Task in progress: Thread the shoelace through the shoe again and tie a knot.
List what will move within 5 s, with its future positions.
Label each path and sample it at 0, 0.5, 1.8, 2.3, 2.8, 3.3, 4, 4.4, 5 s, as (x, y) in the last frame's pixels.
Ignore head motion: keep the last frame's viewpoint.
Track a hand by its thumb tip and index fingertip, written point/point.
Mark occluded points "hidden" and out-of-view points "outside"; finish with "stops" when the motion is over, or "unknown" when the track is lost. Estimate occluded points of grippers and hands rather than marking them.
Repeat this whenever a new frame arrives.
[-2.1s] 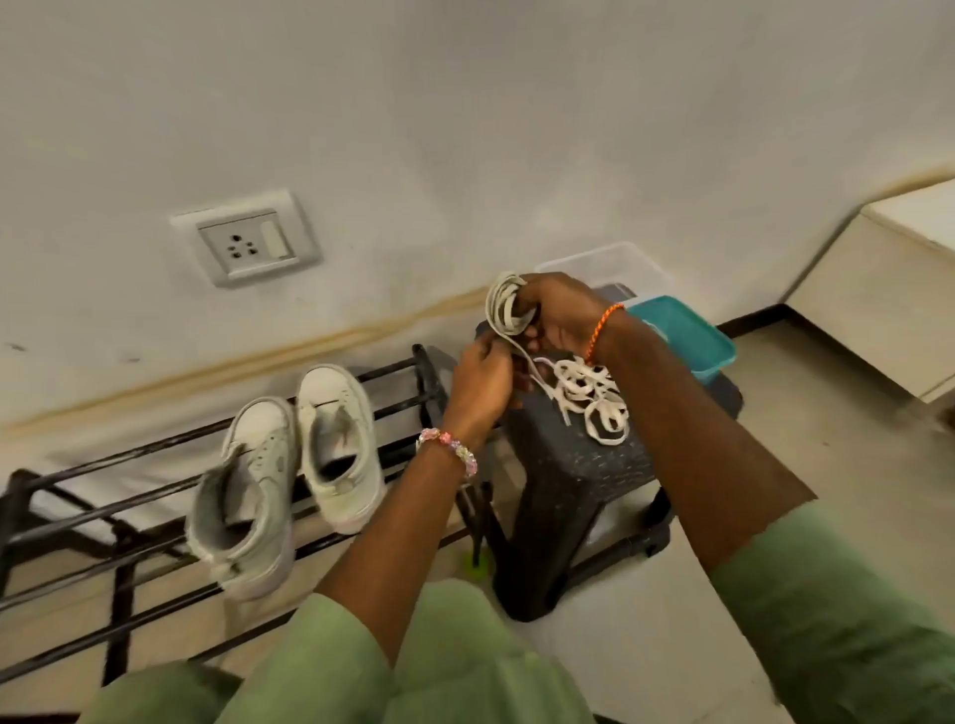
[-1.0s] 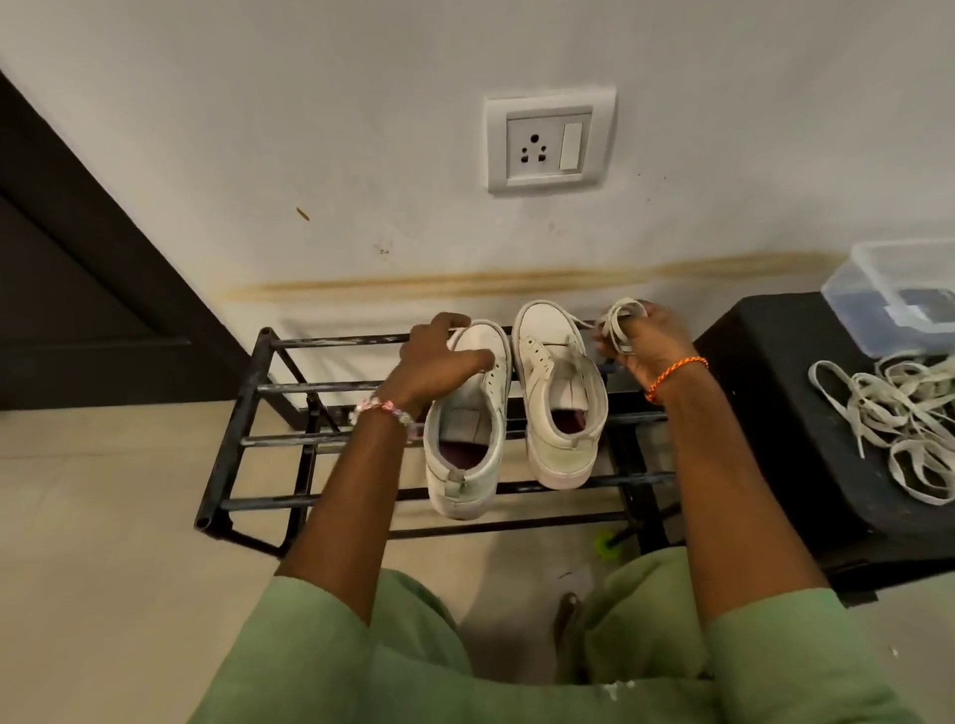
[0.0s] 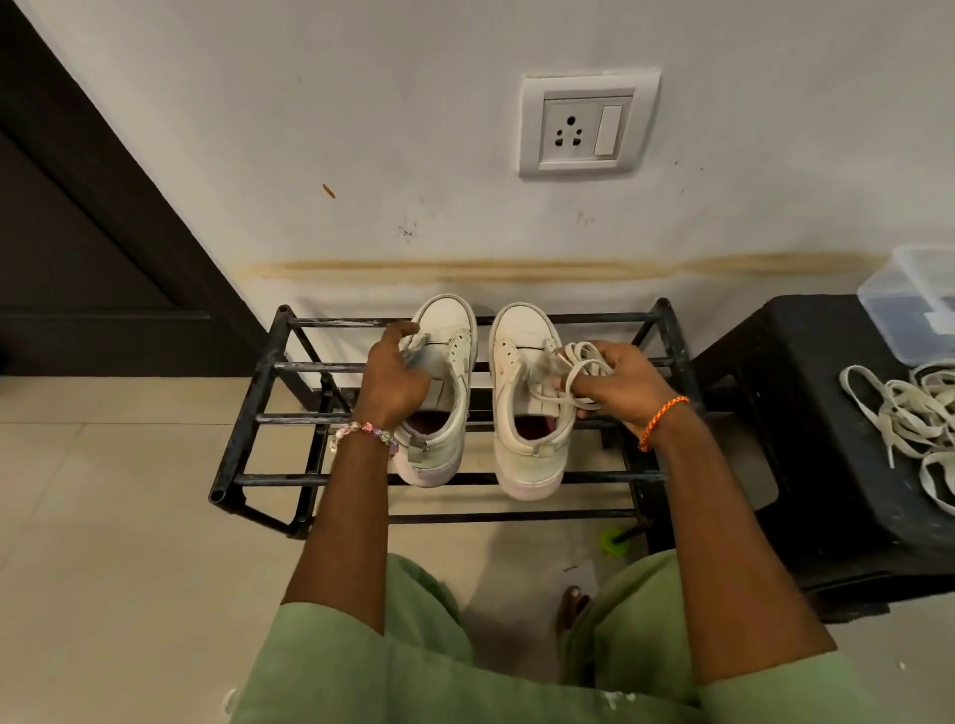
white shoelace: (579, 370) (635, 291) (560, 344) (551, 345) (538, 333) (541, 339) (520, 344) (507, 340) (502, 342)
white sneaker: (436, 391) (431, 361) stops
left hand: (424, 367)/(421, 327) (567, 334)/(572, 323) (541, 342)/(546, 331) (546, 342)/(544, 330) (527, 329)/(525, 332) (547, 343)/(505, 305) (482, 340)/(486, 341) (484, 347)/(491, 327) (488, 353)/(489, 318)
right hand: (554, 384)/(552, 367) (603, 271)/(593, 260) (562, 339)/(559, 341) (550, 347)/(549, 346) (544, 334)/(532, 333) (536, 322)/(535, 323) (531, 334)/(522, 329) (525, 337)/(510, 336) (511, 348)/(527, 324)

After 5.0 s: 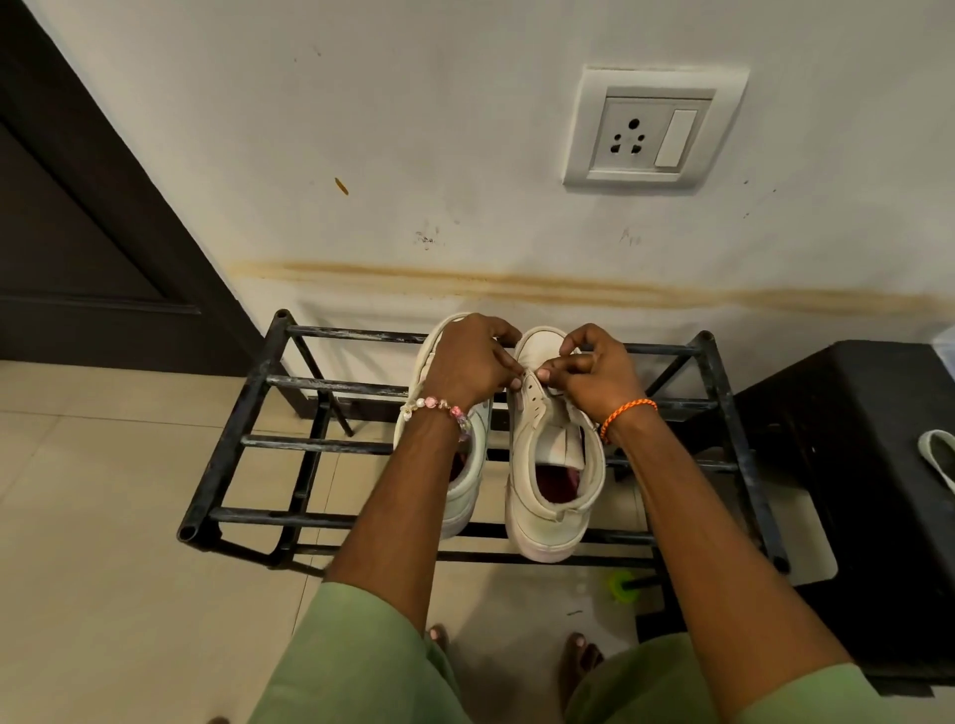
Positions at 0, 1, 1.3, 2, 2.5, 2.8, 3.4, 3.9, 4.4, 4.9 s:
white shoelace: (530, 373) (527, 365) (510, 314) (575, 385) (546, 354) (509, 319) (547, 378) (532, 313) (529, 384) (552, 378)
white sneaker: (554, 445) (551, 447) (548, 446) (583, 449) (577, 448) stops
left hand: (513, 384)/(516, 344) (511, 341)/(487, 308) (463, 255)/(419, 241) (553, 366)/(534, 372) (523, 308)/(524, 303) (451, 237)/(457, 232) (541, 364)/(537, 359) (472, 195)/(498, 210) (546, 329)/(503, 281) (543, 361)/(538, 359)
right hand: (540, 380)/(561, 356) (530, 401)/(555, 387) (534, 402)/(556, 409) (593, 403)/(603, 394) (604, 435)/(612, 398) (594, 427)/(610, 393) (590, 406)/(605, 380) (596, 406)/(608, 378) (588, 405)/(606, 379) (585, 401)/(602, 378)

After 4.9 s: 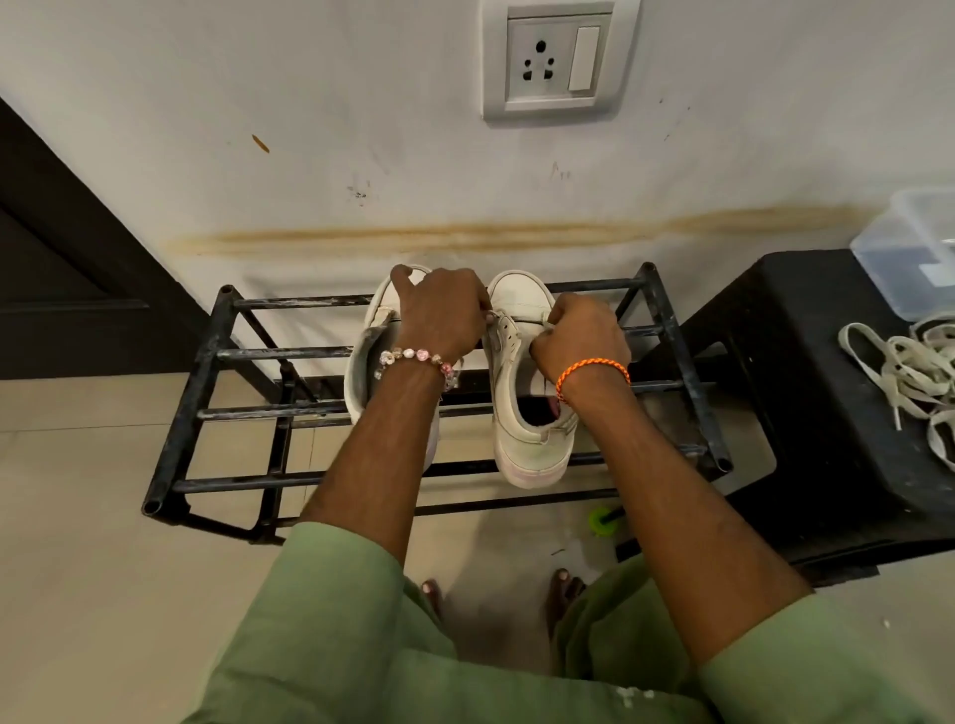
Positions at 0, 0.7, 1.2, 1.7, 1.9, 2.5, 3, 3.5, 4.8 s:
white shoelace: (500, 318) (476, 322) (532, 319) (530, 319) (578, 308) (534, 320) (530, 318) (534, 318) hidden
white sneaker: (528, 381) (531, 381) (535, 377) (535, 378) (536, 378) (540, 380) (546, 386) (612, 424) (612, 424)
left hand: (489, 302)/(485, 302) (443, 307)/(412, 264) (490, 313)/(490, 304) (497, 296)/(481, 323) (492, 301)/(487, 312) (499, 312)/(496, 313) (495, 309)/(494, 317) (510, 274)/(520, 299) unknown
right hand: (532, 335)/(547, 312) (541, 341)/(560, 316) (569, 301)/(563, 313) (558, 325)/(581, 336) (623, 288)/(623, 285) (572, 336)/(567, 317) (554, 314)/(561, 315) (569, 266)/(570, 298) unknown

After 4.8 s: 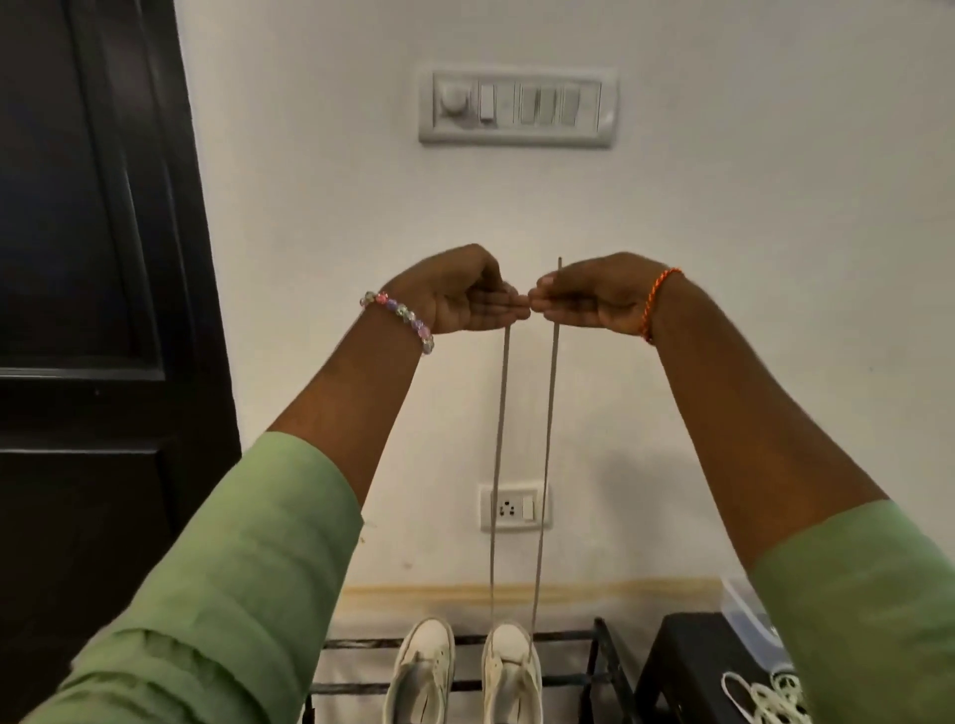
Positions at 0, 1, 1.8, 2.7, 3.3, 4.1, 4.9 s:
white shoelace: (549, 440) (542, 469) (506, 659) (499, 659) (499, 662) (502, 655) (490, 648)
white sneaker: (512, 676) (512, 676) (512, 707) (510, 702) (510, 704) (508, 700) (512, 707)
left hand: (490, 291)/(514, 296) (483, 336)/(489, 335) (492, 656)/(483, 659) (485, 660)/(483, 644) (491, 666)/(489, 660) (482, 649)/(484, 654) (482, 626)/(481, 627)
right hand: (545, 288)/(541, 286) (558, 315)/(551, 323) (509, 641)/(510, 640) (507, 658)/(509, 656) (502, 664)/(501, 659) (518, 644)/(517, 645) (525, 686)/(528, 675)

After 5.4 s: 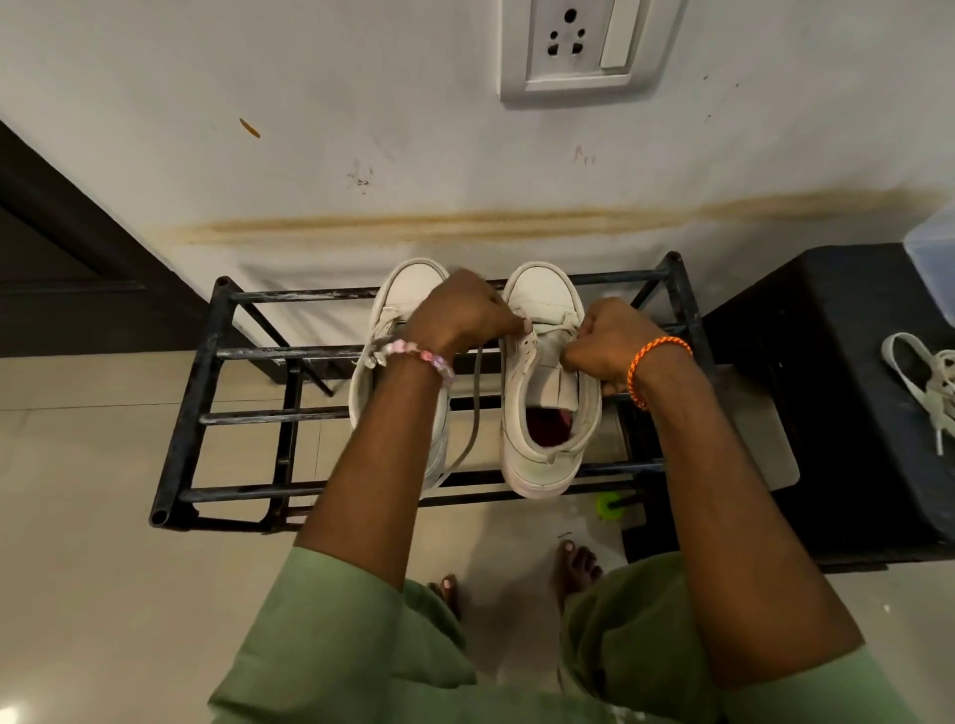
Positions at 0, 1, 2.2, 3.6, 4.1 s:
white shoelace: (534, 325) (523, 332) (496, 334) (518, 325) (487, 319)
white sneaker: (548, 381) (553, 385) (551, 400) stops
left hand: (532, 319)/(515, 325) (528, 310)/(517, 314) (489, 279)/(493, 279) (521, 325)/(510, 323) (456, 266)/(465, 263)
right hand: (562, 356)/(574, 342) (571, 351)/(585, 343) (565, 340)/(583, 339) (575, 345)/(589, 343) (578, 341)/(590, 342)

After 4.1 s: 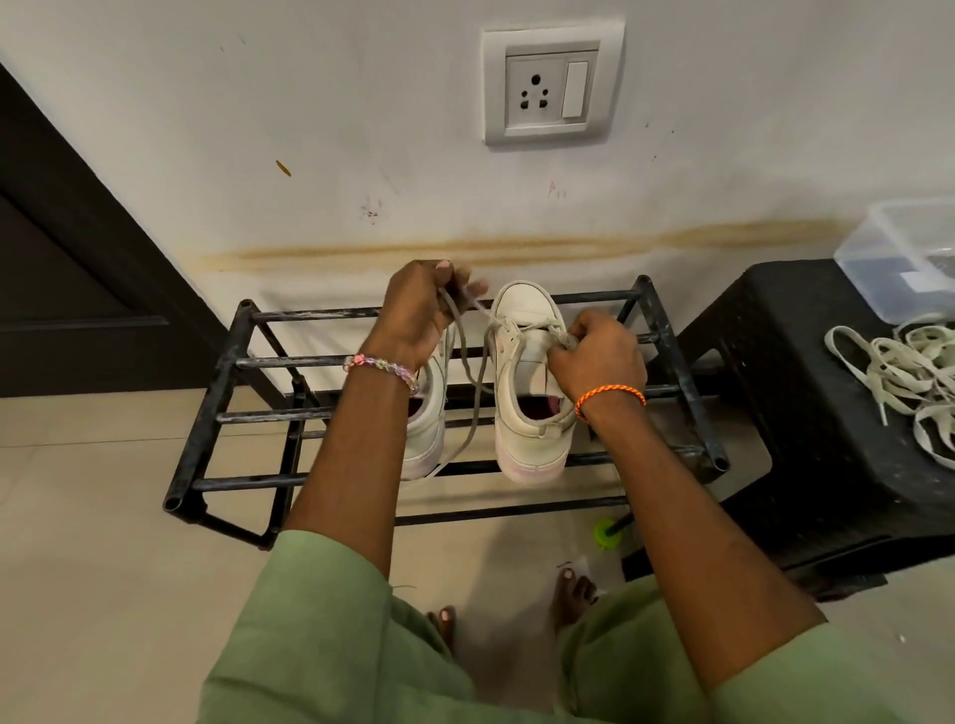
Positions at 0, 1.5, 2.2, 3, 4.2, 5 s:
white shoelace: (475, 316) (516, 328) (493, 309) (517, 219) (543, 282) (542, 296)
left hand: (448, 272)/(455, 266) (492, 319)/(495, 313) (516, 241)/(529, 223) (460, 188)/(473, 223) (544, 266)/(546, 277) (522, 286)/(520, 292)
right hand: (555, 337)/(566, 338) (552, 341)/(566, 337) (488, 295)/(477, 280) (568, 225)/(561, 251) (550, 280)/(557, 281) (568, 299)/(565, 305)

